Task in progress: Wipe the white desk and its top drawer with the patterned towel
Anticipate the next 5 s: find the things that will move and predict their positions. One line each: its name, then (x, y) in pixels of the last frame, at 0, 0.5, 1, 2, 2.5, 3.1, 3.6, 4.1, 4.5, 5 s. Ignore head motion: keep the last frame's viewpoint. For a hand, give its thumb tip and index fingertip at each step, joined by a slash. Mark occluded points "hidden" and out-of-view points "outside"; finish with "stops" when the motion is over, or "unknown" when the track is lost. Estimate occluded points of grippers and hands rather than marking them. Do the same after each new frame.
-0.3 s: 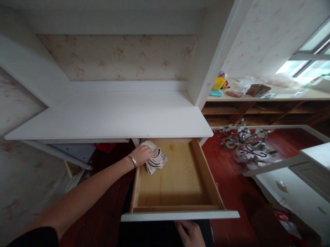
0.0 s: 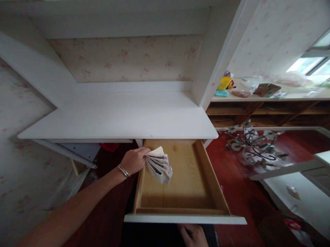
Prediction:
cream patterned towel: (158, 165) (152, 152) (147, 156) (152, 201) (226, 208) (228, 196) (209, 155) (228, 189) (213, 211) (173, 190)
left hand: (145, 156)/(151, 154) (147, 155)/(149, 155) (138, 162)/(150, 155) (139, 211)/(151, 206) (221, 221)/(222, 212) (213, 199)/(229, 199) (199, 153)/(210, 152) (217, 195)/(232, 188) (197, 219)/(209, 215) unknown

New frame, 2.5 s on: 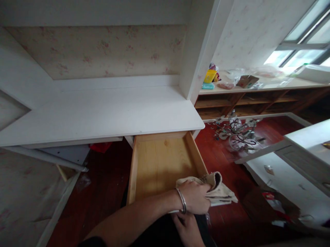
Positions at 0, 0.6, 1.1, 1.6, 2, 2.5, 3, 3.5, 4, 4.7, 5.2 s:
cream patterned towel: (211, 190) (213, 179) (197, 145) (214, 173) (200, 195) (164, 181) (137, 171) (140, 152) (139, 197) (210, 185) (211, 175)
left hand: (207, 202)/(208, 194) (200, 184)/(214, 182) (187, 144)/(198, 142) (204, 180)/(216, 172) (186, 204)/(196, 198) unknown
right hand: (172, 211)/(170, 219) (172, 211)/(169, 221) (172, 210)/(170, 221) (171, 209)/(170, 222) (171, 211)/(171, 224) (171, 212)/(171, 224) (171, 210)/(171, 223) (170, 209)/(169, 221) (170, 208)/(173, 224) stops

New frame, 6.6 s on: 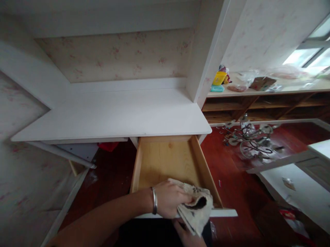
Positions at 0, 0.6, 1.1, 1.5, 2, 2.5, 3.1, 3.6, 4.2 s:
cream patterned towel: (194, 205) (127, 194) (140, 153) (136, 169) (168, 186) (195, 184) (111, 194) (130, 189) (155, 142)
wooden drawer with white front: (171, 173) (171, 173) (171, 173) (171, 173) (171, 173) (171, 173) (169, 146) (165, 143) (167, 141)
left hand: (181, 213)/(186, 208) (121, 195)/(133, 196) (136, 154)/(145, 151) (122, 178)/(130, 165) (175, 203)/(178, 187) (201, 198)/(204, 187) (109, 194)/(107, 188) (128, 187)/(129, 181) (160, 137)/(157, 133)
right hand: (172, 218)/(170, 226) (171, 217)/(172, 232) (171, 215)/(173, 231) (171, 209)/(174, 226) (173, 198)/(172, 202) (174, 192)/(172, 186) (167, 160)/(166, 162) (165, 142)/(164, 144) (185, 193)/(182, 193)

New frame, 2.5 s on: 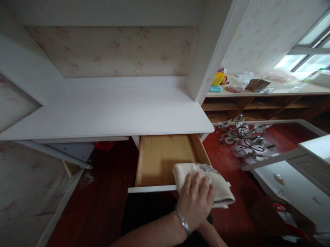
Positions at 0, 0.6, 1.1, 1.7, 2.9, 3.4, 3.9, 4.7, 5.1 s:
cream patterned towel: (203, 183) (114, 195) (135, 189) (159, 141) (160, 149) (165, 142) (190, 148) (155, 141) (197, 142)
wooden drawer with white front: (173, 161) (173, 145) (168, 142) stops
left hand: (209, 196)/(212, 185) (113, 196)/(110, 189) (133, 187)/(133, 181) (165, 136)/(161, 132) (162, 146)/(160, 144) (168, 139)/(164, 135) (192, 143)/(190, 141) (159, 139)/(155, 135) (198, 138)/(196, 134)
right hand: (181, 191)/(177, 185) (171, 159)/(169, 161) (168, 141)/(167, 143) (189, 192)/(185, 192) (187, 193)/(182, 194) stops

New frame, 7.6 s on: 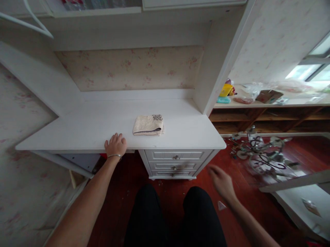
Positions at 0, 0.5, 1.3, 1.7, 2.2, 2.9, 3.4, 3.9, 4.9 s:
right hand: (209, 170)/(206, 168) (211, 131)/(215, 132) stops

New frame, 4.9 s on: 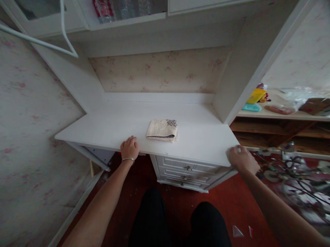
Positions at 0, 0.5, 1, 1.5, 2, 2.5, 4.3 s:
left hand: (135, 143)/(136, 138) (140, 146)/(141, 142) (189, 178)/(190, 171) stops

